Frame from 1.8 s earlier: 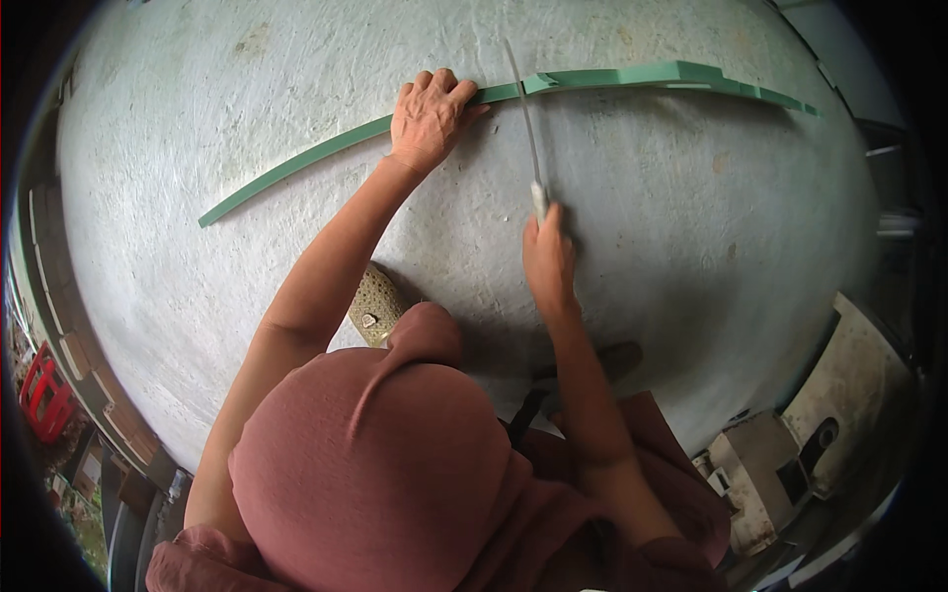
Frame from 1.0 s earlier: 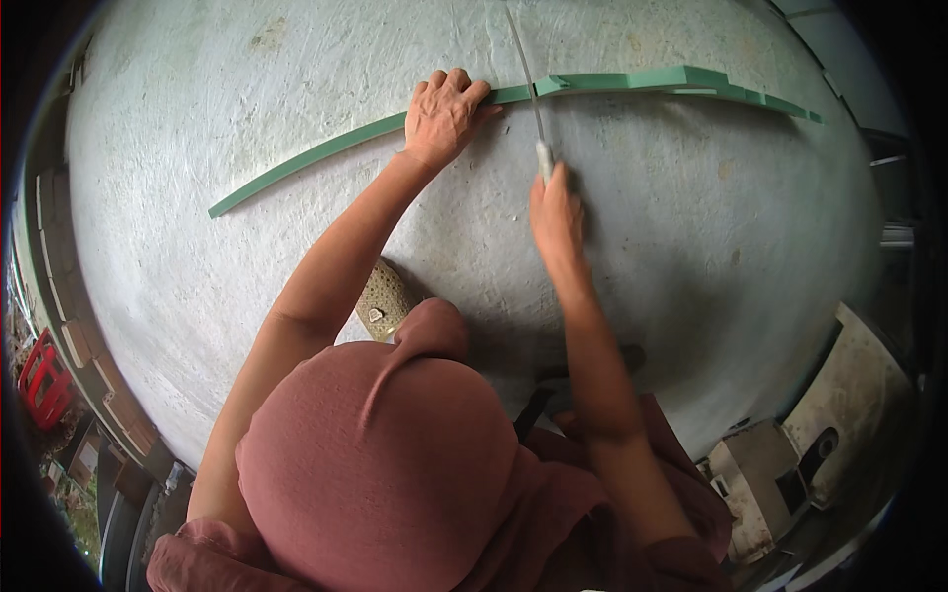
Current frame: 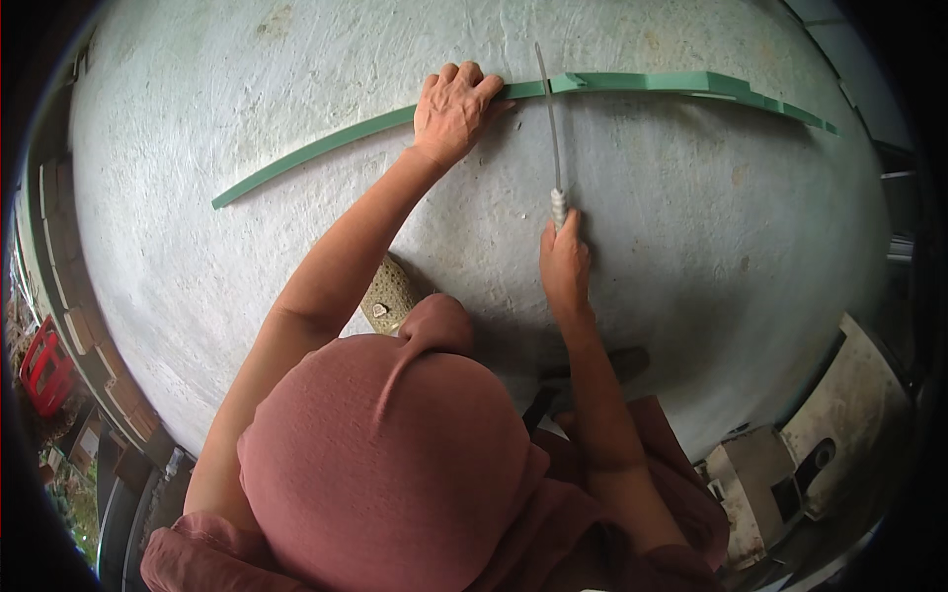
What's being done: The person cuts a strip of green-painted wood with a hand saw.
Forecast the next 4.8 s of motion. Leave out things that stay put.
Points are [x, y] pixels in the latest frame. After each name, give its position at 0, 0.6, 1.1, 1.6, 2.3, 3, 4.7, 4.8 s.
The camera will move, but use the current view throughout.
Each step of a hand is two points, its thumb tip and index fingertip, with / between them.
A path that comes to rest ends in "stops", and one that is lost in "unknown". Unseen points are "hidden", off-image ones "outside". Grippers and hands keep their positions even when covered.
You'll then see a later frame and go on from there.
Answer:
hand saw with white wrapped handle: [557, 157] [553, 101] [550, 89] [548, 100] [552, 131] [550, 131] [551, 119] [557, 167]
right hand: [551, 215]/[563, 214] [551, 167]/[564, 161] [549, 161]/[563, 155] [548, 171]/[563, 164] [553, 196]/[565, 190] [548, 195]/[562, 190] [550, 192]/[563, 181] [552, 222]/[565, 217]

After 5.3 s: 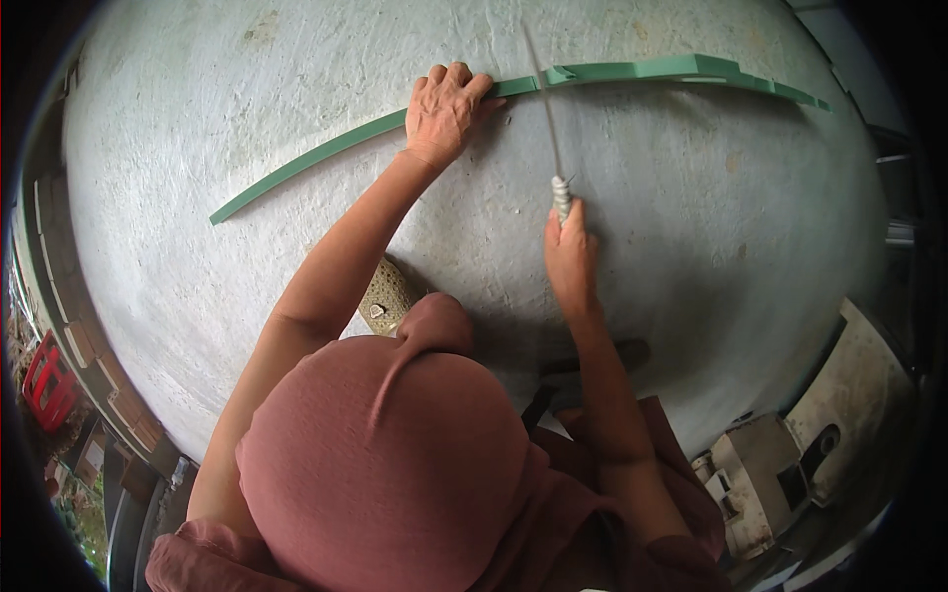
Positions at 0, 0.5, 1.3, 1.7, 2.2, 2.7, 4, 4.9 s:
hand saw with white wrapped handle: [554, 142] [639, 54] [555, 155] [548, 147] [550, 131] [551, 132] [545, 128] [551, 138]
left hand: [496, 100]/[483, 86] [496, 114]/[498, 92] [508, 114]/[503, 87] unknown
right hand: [554, 216]/[568, 205] [609, 107]/[625, 101] [551, 220]/[563, 212] [547, 205]/[560, 198] [549, 188]/[562, 184] [550, 188]/[563, 185] [546, 187]/[558, 182] [552, 198]/[566, 193]

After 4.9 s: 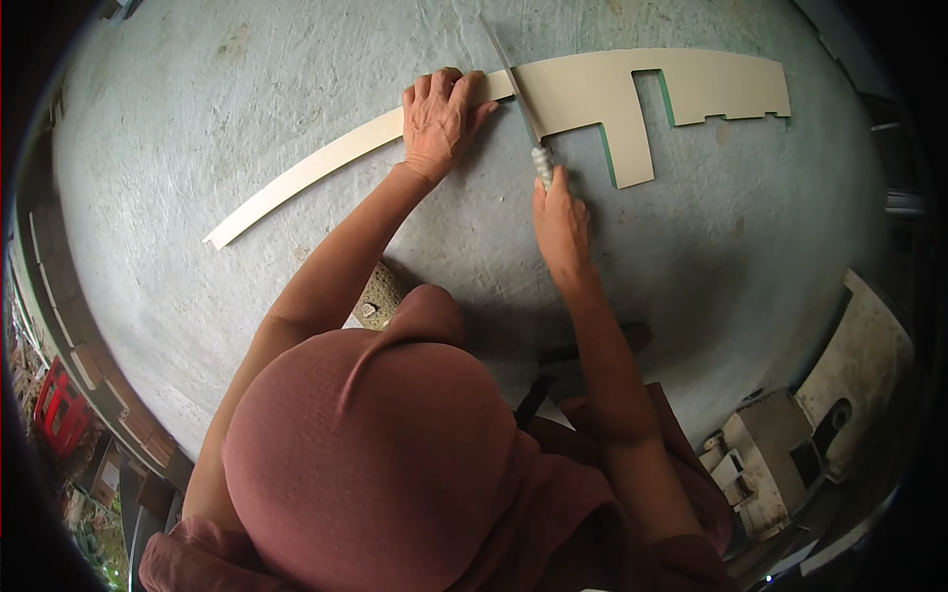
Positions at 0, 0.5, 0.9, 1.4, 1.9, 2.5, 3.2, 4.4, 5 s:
hand saw with white wrapped handle: [530, 123] [536, 145] [530, 138] [535, 150] [534, 135] [526, 121] [527, 110] [523, 121] [530, 129]
right hand: [536, 183]/[550, 177] [543, 204]/[555, 200] [538, 199]/[551, 193] [539, 210]/[554, 205] [541, 195]/[556, 190] [535, 181]/[549, 173] [532, 168]/[547, 159] [537, 184]/[552, 177] [539, 188]/[554, 180]

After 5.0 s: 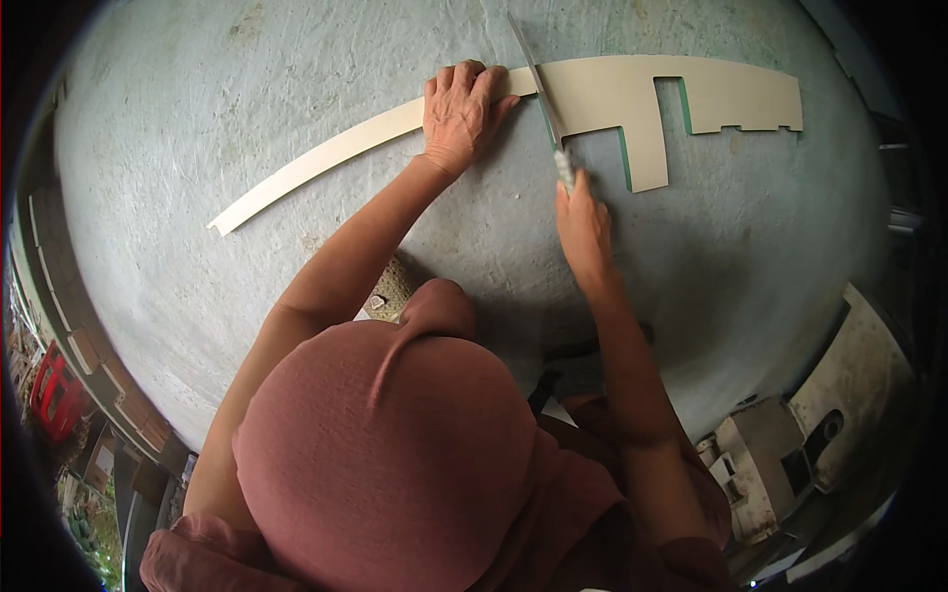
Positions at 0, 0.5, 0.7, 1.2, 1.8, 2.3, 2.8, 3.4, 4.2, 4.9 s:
hand saw with white wrapped handle: [552, 127] [563, 150] [552, 108] [558, 118] [561, 150] [556, 128] [554, 107] [562, 151] [574, 118] [557, 137]
right hand: [558, 188]/[573, 180] [568, 209]/[581, 207] [556, 166]/[570, 161] [563, 180]/[576, 175] [565, 209]/[579, 207] [562, 189]/[576, 186] [557, 167]/[569, 162] [564, 209]/[577, 206] [576, 184]/[586, 176] [559, 199]/[571, 189]

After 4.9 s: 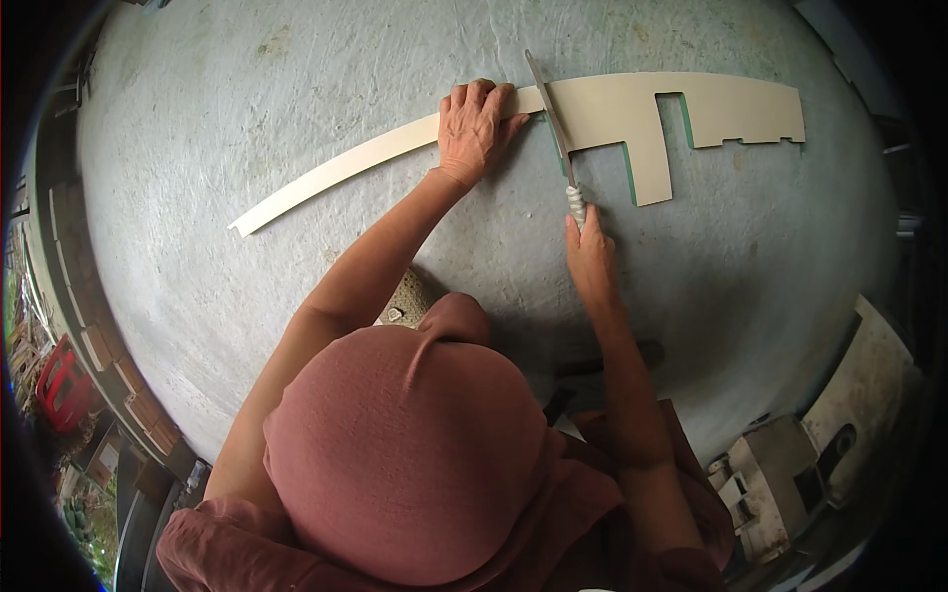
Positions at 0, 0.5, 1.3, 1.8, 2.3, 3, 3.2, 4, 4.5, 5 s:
hand saw with white wrapped handle: [566, 158] [568, 163] [570, 162] [562, 136] [559, 133] [562, 126] [567, 159] [569, 162] [565, 138] [565, 134]
right hand: [568, 217]/[580, 208] [573, 224]/[586, 220] [574, 226]/[588, 217] [571, 196]/[583, 189] [567, 194]/[578, 185] [570, 192]/[581, 183] [570, 218]/[582, 209] [573, 220]/[584, 214] [573, 200]/[585, 194] [572, 194]/[584, 187]

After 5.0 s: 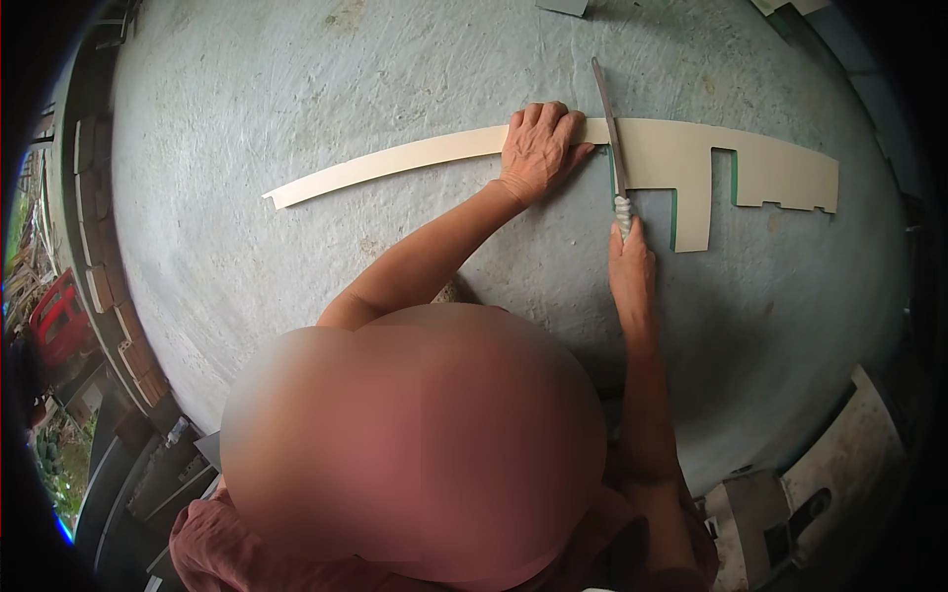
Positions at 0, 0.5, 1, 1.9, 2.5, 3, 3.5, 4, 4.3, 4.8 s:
hand saw with white wrapped handle: [618, 169] [616, 159] [614, 182] [615, 181] [615, 161] [614, 191] [616, 192] [616, 160] [612, 188] [616, 157]

